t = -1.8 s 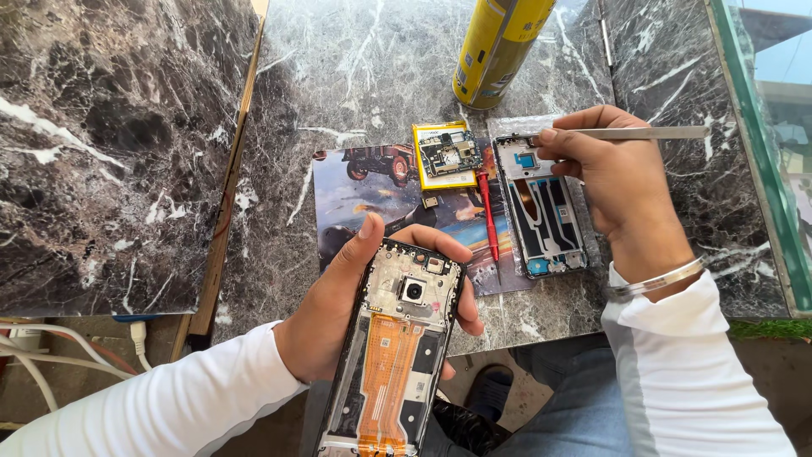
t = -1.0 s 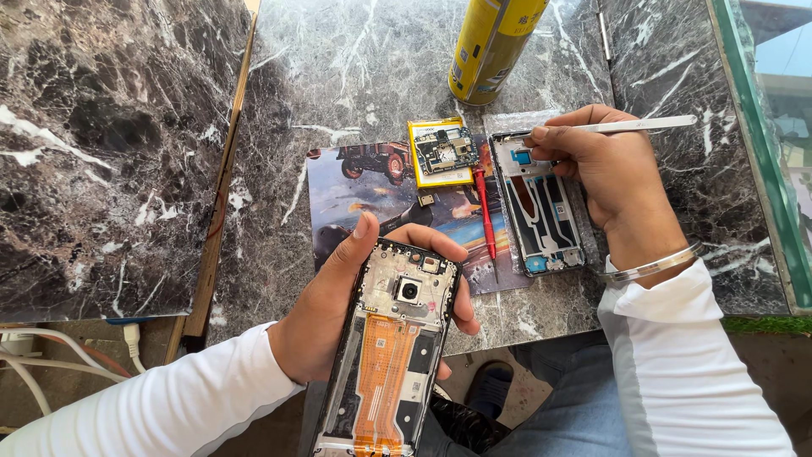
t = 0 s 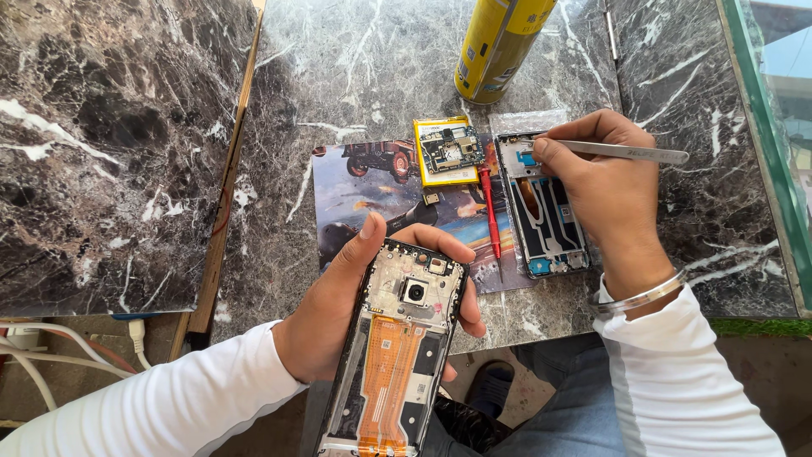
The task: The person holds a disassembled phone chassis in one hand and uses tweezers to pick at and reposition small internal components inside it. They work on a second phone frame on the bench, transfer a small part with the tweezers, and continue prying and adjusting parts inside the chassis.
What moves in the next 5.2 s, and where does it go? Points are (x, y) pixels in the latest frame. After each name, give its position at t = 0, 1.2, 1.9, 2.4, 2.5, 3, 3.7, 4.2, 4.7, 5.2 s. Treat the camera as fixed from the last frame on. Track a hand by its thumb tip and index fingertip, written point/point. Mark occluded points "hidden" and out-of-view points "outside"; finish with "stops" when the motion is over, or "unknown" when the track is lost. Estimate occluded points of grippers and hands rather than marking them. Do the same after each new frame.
phone chassis with orange ribbon cable: (395, 352) (390, 347) (385, 339) (380, 340) (379, 341) (377, 341) (371, 335) (370, 328) (361, 324) (362, 324)
metal tweezers: (606, 150) (601, 143) (600, 139) (602, 137) (593, 139) (593, 139) (584, 137) (584, 136) (570, 142) (573, 139)
left hand: (367, 208)/(467, 256) (363, 199)/(464, 251) (361, 195)/(459, 246) (356, 194)/(456, 246) (354, 194)/(454, 246) (353, 194)/(453, 246) (346, 186)/(447, 240) (346, 183)/(448, 236) (336, 182)/(438, 232) (339, 179)/(438, 233)
right hand: (537, 143)/(550, 138) (535, 133)/(548, 130) (532, 127)/(544, 126) (533, 126)/(546, 126) (529, 128)/(541, 129) (528, 130)/(541, 130) (521, 128)/(530, 124) (521, 130)/(531, 122) (513, 139)/(523, 125) (515, 136)/(524, 124)

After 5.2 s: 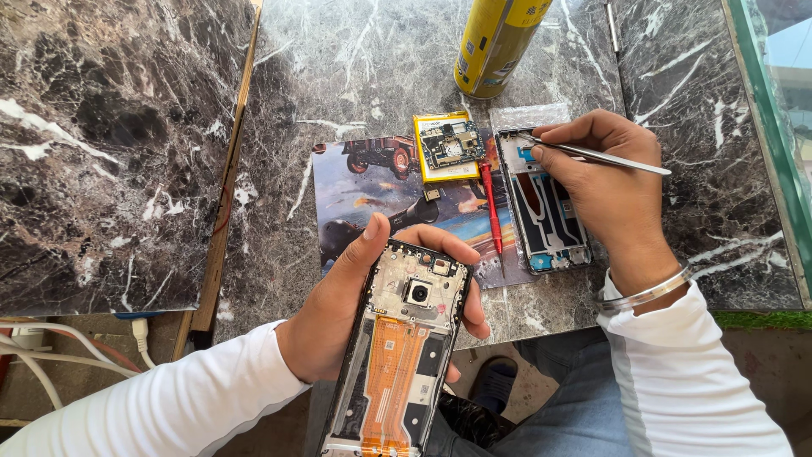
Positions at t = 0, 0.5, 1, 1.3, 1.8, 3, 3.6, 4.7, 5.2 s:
phone chassis with orange ribbon cable: (398, 352) (398, 352) (401, 342) (393, 335) (396, 335) hidden (382, 302) (378, 303) (387, 295)
metal tweezers: (595, 155) (598, 157) (597, 148) (586, 146) (590, 145) (579, 129) (573, 128) (571, 129) (578, 124)
right hand: (536, 151)/(545, 139) (537, 153)/(549, 138) (535, 143)/(546, 136) (530, 141)/(540, 135) (532, 139)/(543, 132) (522, 127)/(533, 121) (517, 128)/(529, 116) (515, 129)/(526, 117) (521, 122)/(531, 112)

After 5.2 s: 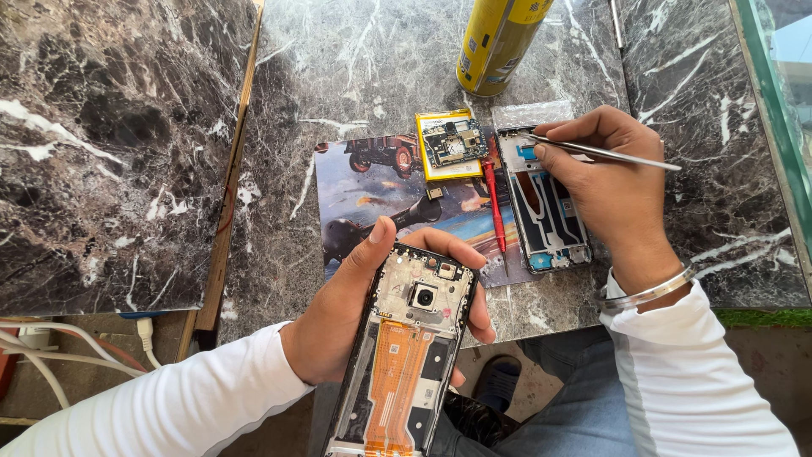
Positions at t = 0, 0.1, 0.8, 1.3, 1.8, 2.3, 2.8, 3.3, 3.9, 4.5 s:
phone chassis with orange ribbon cable: (402, 357) (404, 352) (331, 248) (407, 266) (403, 278) (408, 290) (330, 247) stops
phone frame with blue patches: (544, 201) (544, 201) (544, 201) (544, 201) (552, 208) (567, 199) (447, 271) (444, 306) (445, 311) (446, 313)
metal tweezers: (601, 152) (601, 150) (696, 172) (695, 191) (647, 213) (745, 197) (548, 245) (565, 238) (514, 305) (514, 307)
left hand: (378, 213)/(475, 262) (379, 210)/(477, 259) (208, 100)/(349, 102) (348, 135)/(416, 149) (417, 192)/(399, 167) (442, 221)/(422, 174) (404, 240)/(413, 155) (416, 267)/(437, 199) (413, 277)/(435, 208) (416, 275)/(439, 208)
right hand: (539, 149)/(551, 139) (540, 147)/(552, 137) (612, 150)/(640, 139) (636, 154)/(657, 150) (574, 221)/(645, 174) (641, 184)/(677, 154) (477, 247)/(505, 206) (508, 229)/(491, 199) (450, 270)/(446, 243) (448, 273)/(444, 243)

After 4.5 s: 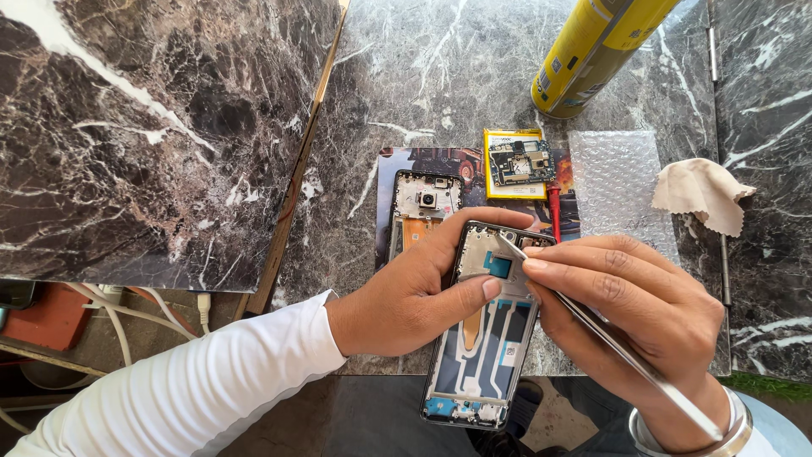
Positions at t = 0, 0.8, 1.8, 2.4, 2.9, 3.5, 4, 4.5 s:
phone frame with blue patches: (487, 326) (485, 330) (484, 354) (481, 359) stops
metal tweezers: (604, 333) (594, 340) (581, 308) (560, 313) (546, 316) (549, 317) (557, 316) (556, 319)
left hand: (497, 285)/(526, 221) (493, 289)/(521, 225) (498, 317)/(524, 239) (495, 321)/(524, 242) (494, 323)/(522, 248) (494, 319)/(522, 245) (492, 322)/(521, 252) (496, 324)/(521, 253)
right hand: (531, 288)/(535, 257) (536, 294)/(541, 265) (512, 272)/(539, 273) (500, 280)/(525, 284) (493, 289)/(519, 290) (497, 292)/(523, 294) (508, 315)/(529, 301) (506, 318)/(530, 307)

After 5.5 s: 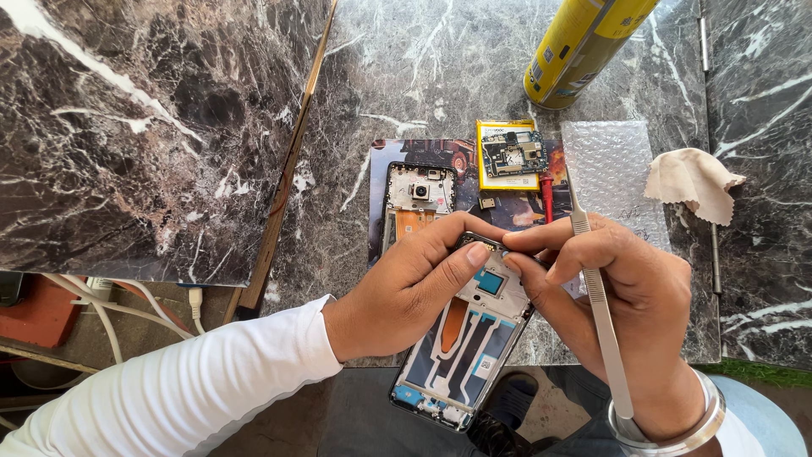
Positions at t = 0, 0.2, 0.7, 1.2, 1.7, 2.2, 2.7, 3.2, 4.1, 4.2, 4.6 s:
phone chassis with orange ribbon cable: (415, 222) (415, 222) (415, 222) (415, 222) (415, 222) (415, 222) (415, 222) (415, 222) (438, 249) (450, 248) (454, 262)
phone frame with blue patches: (467, 334) (467, 333) (455, 331) (459, 335) (448, 335) (458, 331) (559, 256) (661, 222) (622, 180) stops
metal tweezers: (595, 289) (595, 289) (579, 299) (594, 284) (570, 288) (594, 271) (721, 241) (771, 202) (699, 218) (684, 232) (602, 252)
left hand: (476, 250)/(503, 253) (485, 249)/(493, 259) (479, 256)/(478, 275) (471, 252)/(479, 262) (462, 263)/(460, 272) (463, 251)/(462, 259) (416, 177)/(415, 122) (463, 230)/(400, 100) (473, 228)/(428, 105) (478, 236)/(440, 114) (473, 229)/(456, 150)
right hand: (521, 264)/(551, 268) (520, 265)/(553, 268) (504, 269)/(547, 278) (516, 260)/(551, 263) (497, 270)/(533, 274) (514, 260)/(545, 251) (617, 220)/(651, 198) (700, 164)/(728, 157) (634, 192)/(667, 194) (604, 206)/(638, 203) (543, 238)/(565, 225)

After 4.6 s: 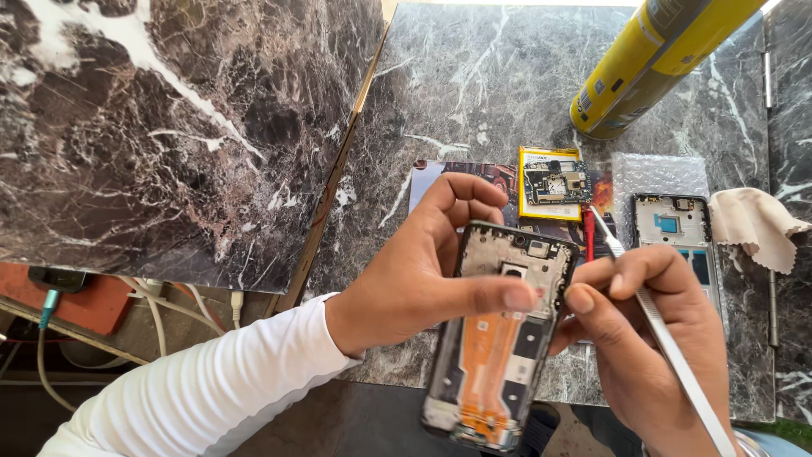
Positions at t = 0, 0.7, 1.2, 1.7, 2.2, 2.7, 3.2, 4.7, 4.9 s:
phone chassis with orange ribbon cable: (497, 336) (531, 353) (526, 350) (525, 349) (524, 348) (531, 351) (531, 356) (503, 374) (485, 373)
metal tweezers: (656, 322) (694, 323) (690, 327) (692, 332) (694, 333) (703, 340) (707, 343) (740, 338) (715, 371)
left hand: (517, 290)/(502, 198) (482, 250)/(516, 229) (480, 243)/(520, 223) (482, 242)/(525, 223) (481, 242)/(525, 226) (485, 239)/(529, 224) (484, 238)/(529, 225) (467, 228)/(555, 235) (468, 226)/(569, 250)
right hand: (589, 298)/(615, 287) (624, 307)/(665, 302) (620, 300)/(656, 299) (619, 300)/(652, 297) (617, 303)/(653, 301) (626, 306)/(661, 304) (629, 309)/(662, 307) (751, 328)/(666, 260) (685, 339)/(653, 297)

